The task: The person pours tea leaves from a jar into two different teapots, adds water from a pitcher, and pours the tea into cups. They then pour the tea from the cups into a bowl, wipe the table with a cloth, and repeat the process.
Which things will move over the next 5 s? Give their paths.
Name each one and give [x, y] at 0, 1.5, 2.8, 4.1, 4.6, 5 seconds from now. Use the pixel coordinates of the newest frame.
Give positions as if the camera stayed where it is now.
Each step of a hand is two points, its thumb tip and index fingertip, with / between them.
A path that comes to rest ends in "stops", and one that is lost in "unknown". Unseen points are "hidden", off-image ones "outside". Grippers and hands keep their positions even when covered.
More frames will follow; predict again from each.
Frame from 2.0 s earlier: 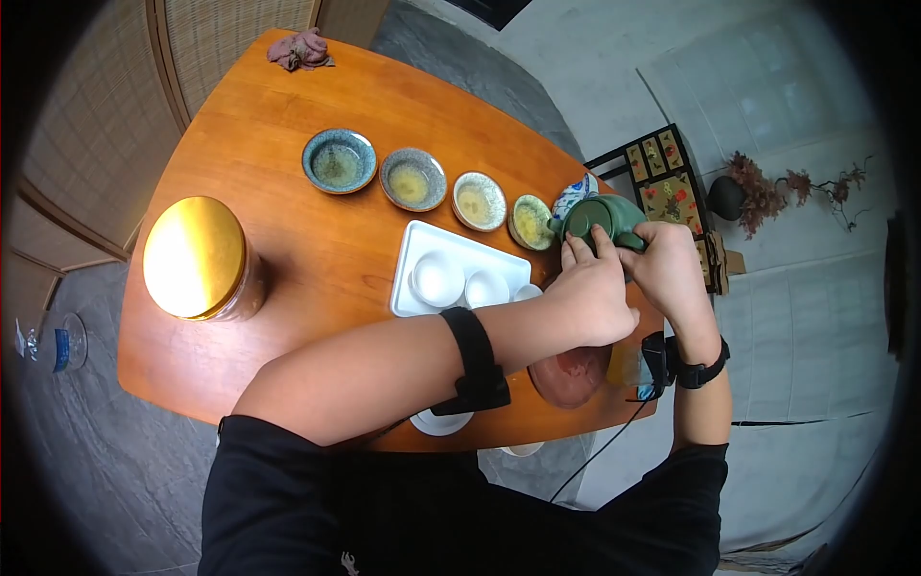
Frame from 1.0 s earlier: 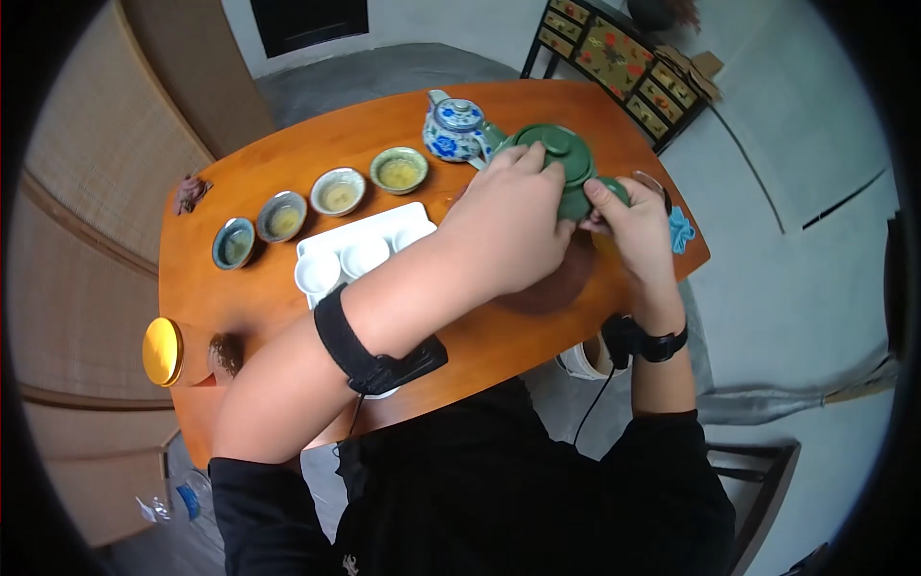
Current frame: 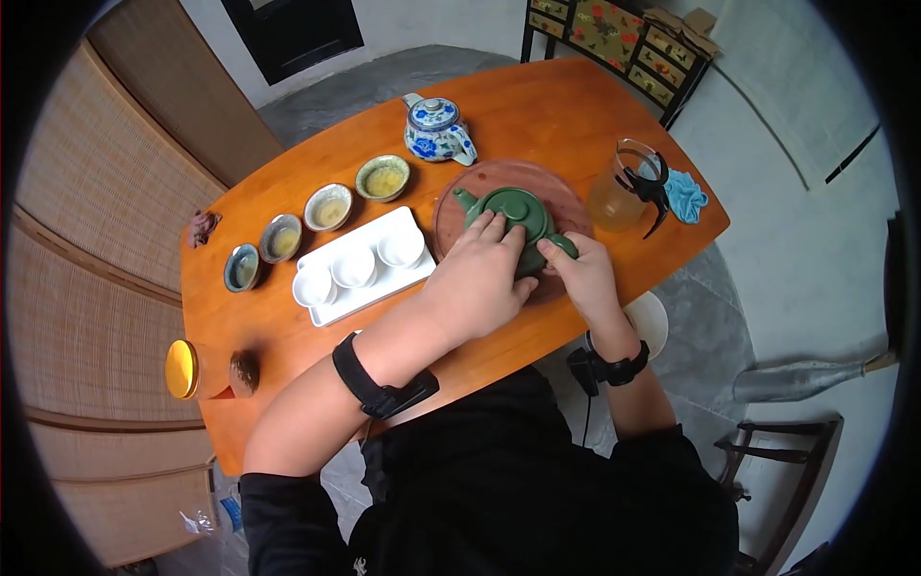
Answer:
green teapot: [512, 223] hidden [407, 279] stops
blue glazed teacup: [242, 268] [242, 268] [228, 229] [271, 215] [250, 221] [242, 223]
left hand: [525, 283]/[516, 225] [211, 296]/[195, 287] [186, 272]/[201, 265] [219, 269]/[245, 261] [217, 275]/[245, 264] unknown
right hand: [540, 240]/[549, 261] [225, 269]/[218, 234] [243, 243]/[207, 219] [292, 209]/[247, 210] [259, 214]/[233, 221] [250, 227]/[225, 231]

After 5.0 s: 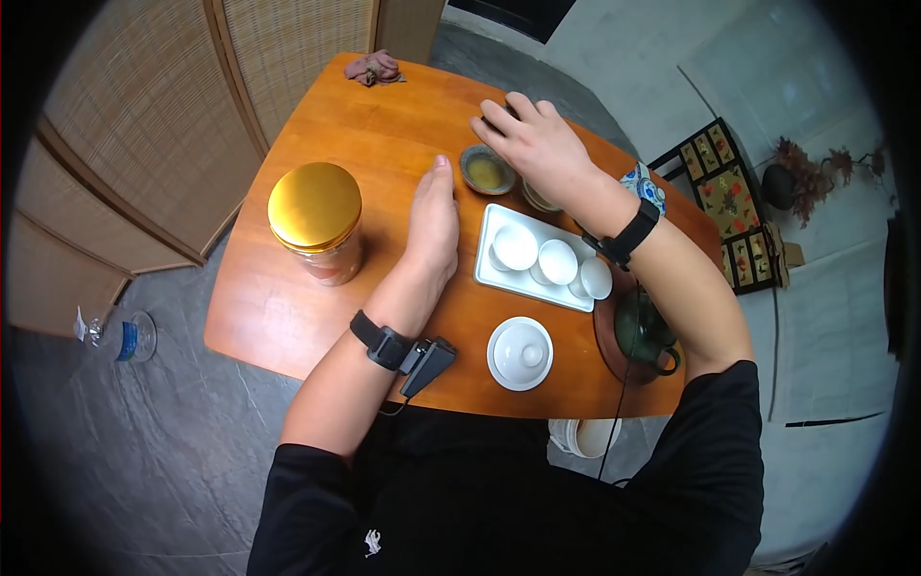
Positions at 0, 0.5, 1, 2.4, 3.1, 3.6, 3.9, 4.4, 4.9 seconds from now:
blue glazed teacup: [504, 132] [514, 130] [515, 141] [420, 160] [429, 158] stops
gray glazed teacup: [488, 170] [488, 170] [488, 170] hidden [482, 168] [484, 170] [486, 162] [525, 142] [695, 210]
right hand: [510, 145]/[484, 121] [511, 155]/[484, 125] [526, 153]/[507, 110] [418, 192]/[419, 129] [480, 203]/[476, 138] [486, 200]/[477, 141] [491, 193]/[480, 133] [527, 176]/[517, 109] [692, 246]/[694, 173]

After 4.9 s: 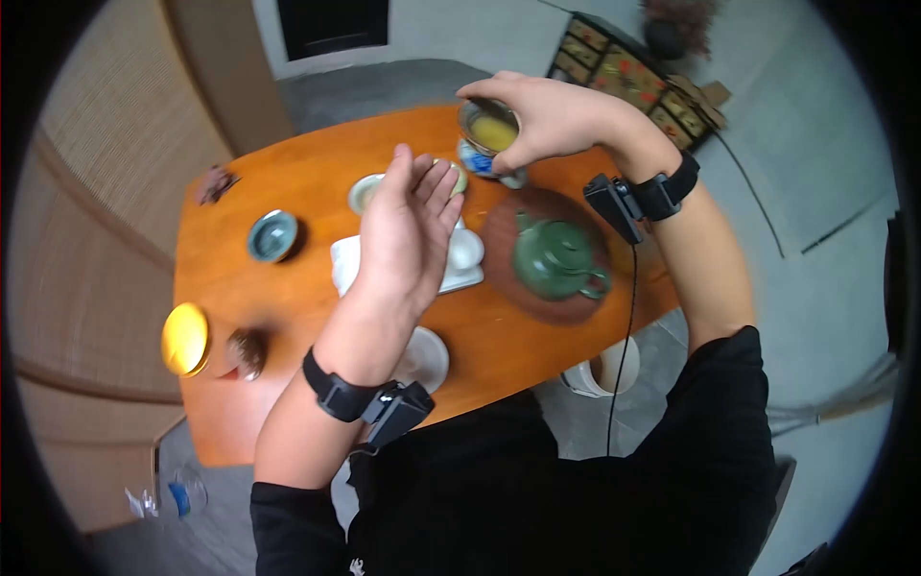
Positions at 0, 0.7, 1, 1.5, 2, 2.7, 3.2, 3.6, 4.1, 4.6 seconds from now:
gray glazed teacup: [489, 125] [702, 196] [690, 204] [683, 204] [682, 197] [677, 198] [613, 74] [294, 175] [301, 214] [302, 214]
left hand: [397, 144]/[435, 156] [614, 189]/[613, 215] [617, 200]/[614, 223] [611, 204]/[609, 225] [604, 208]/[605, 228] [598, 210]/[601, 226] [337, 110]/[388, 115] [253, 258]/[276, 251] [266, 276]/[283, 271] [271, 276]/[285, 271]
right hand: [503, 163]/[466, 91] [703, 225]/[686, 172] [697, 232]/[676, 182] [700, 231]/[671, 183] [688, 207]/[671, 187] [685, 211]/[669, 183] [604, 114]/[599, 31] [323, 201]/[287, 144] [330, 240]/[305, 196] [330, 240]/[307, 198]

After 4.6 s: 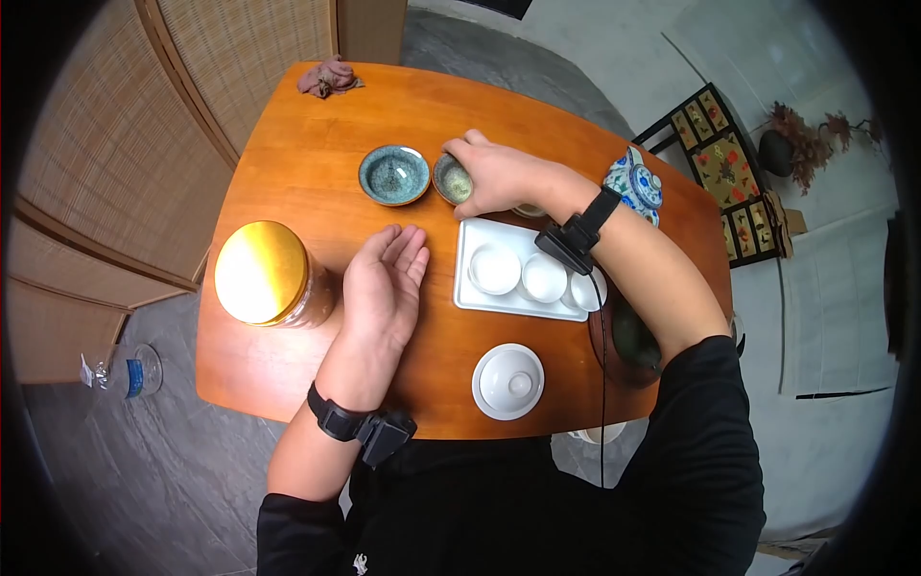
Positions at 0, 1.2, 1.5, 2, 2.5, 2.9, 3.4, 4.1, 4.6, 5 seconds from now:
cream glazed teacup: [530, 207] [529, 182] [582, 169] [605, 195] [598, 193] [600, 192] [607, 186] [607, 178] [607, 186] [601, 155]
left hand: [385, 227]/[400, 226] [429, 215]/[443, 210] [488, 158]/[506, 168] [504, 175]/[520, 189] [491, 186]/[508, 198] [485, 190]/[502, 199] [494, 197]/[511, 206] [496, 209]/[512, 215] [496, 210]/[509, 208] [447, 155]/[470, 163]
right hand: [463, 214]/[450, 152] [534, 213]/[518, 151] [587, 204]/[569, 137] [618, 225]/[588, 168] [614, 210]/[580, 174] [612, 201]/[583, 176] [611, 194]/[590, 173] [611, 201]/[590, 169] [617, 208]/[594, 171] [594, 194]/[592, 114]

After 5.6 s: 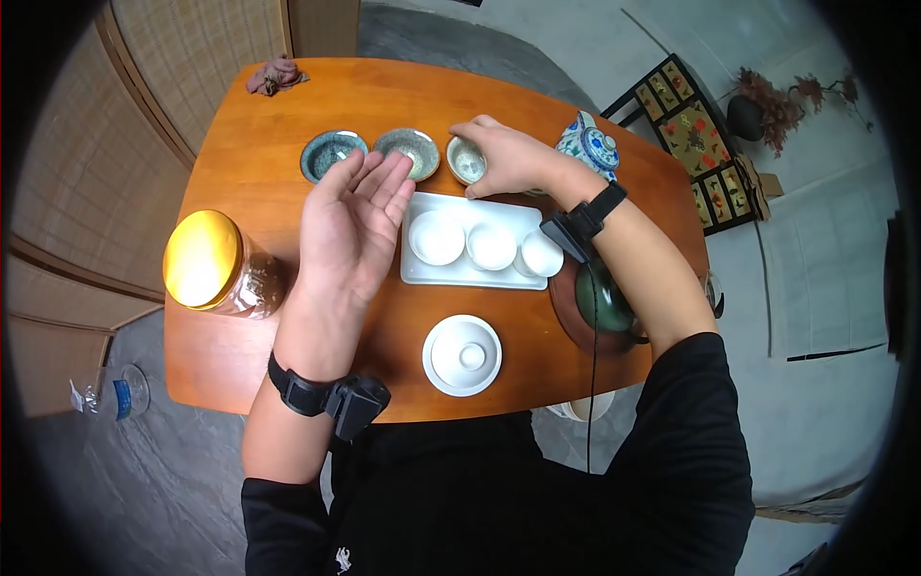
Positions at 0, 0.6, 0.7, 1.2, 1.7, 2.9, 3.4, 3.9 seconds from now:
yellow-green glazed teacup: hidden hidden hidden hidden [523, 167] [741, 253] [736, 297] [729, 297]
left hand: [353, 151]/[377, 155] [356, 154]/[378, 157] [354, 157]/[380, 156] [365, 157]/[385, 161] [391, 152]/[412, 156] [688, 219]/[684, 248] [699, 261]/[693, 283] [694, 261]/[692, 284]
right hand: [474, 193]/[456, 131] [466, 193]/[456, 134] [465, 194]/[457, 134] [462, 195]/[460, 134] [522, 197]/[506, 130] [737, 283]/[737, 220] [736, 324]/[736, 273] [737, 327]/[730, 275]

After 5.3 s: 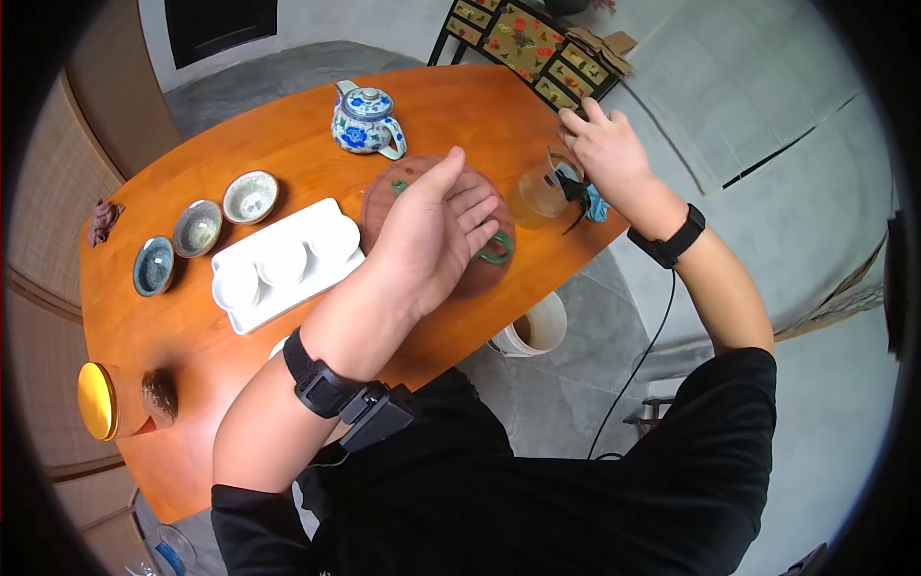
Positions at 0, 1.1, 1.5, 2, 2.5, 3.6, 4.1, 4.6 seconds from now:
yellow-green glazed teacup: [574, 132] [299, 142] [299, 171] [299, 176] [308, 171] [308, 171] hidden hidden
blue cloth: [596, 204] hidden hidden hidden hidden [576, 183] [559, 205] [554, 193]
left hand: [456, 145]/[478, 182] [133, 205]/[176, 189] [153, 249]/[192, 229] [158, 254]/[196, 236] [144, 252]/[188, 224] [467, 285]/[467, 254] [570, 189]/[615, 152] [557, 191]/[587, 172]
right hand: [583, 150]/[572, 136] [320, 173]/[281, 122] [314, 198]/[285, 154] [313, 200]/[284, 159] [299, 169]/[283, 108] [575, 203]/[576, 184] [578, 235]/[571, 217] [569, 218]/[564, 197]

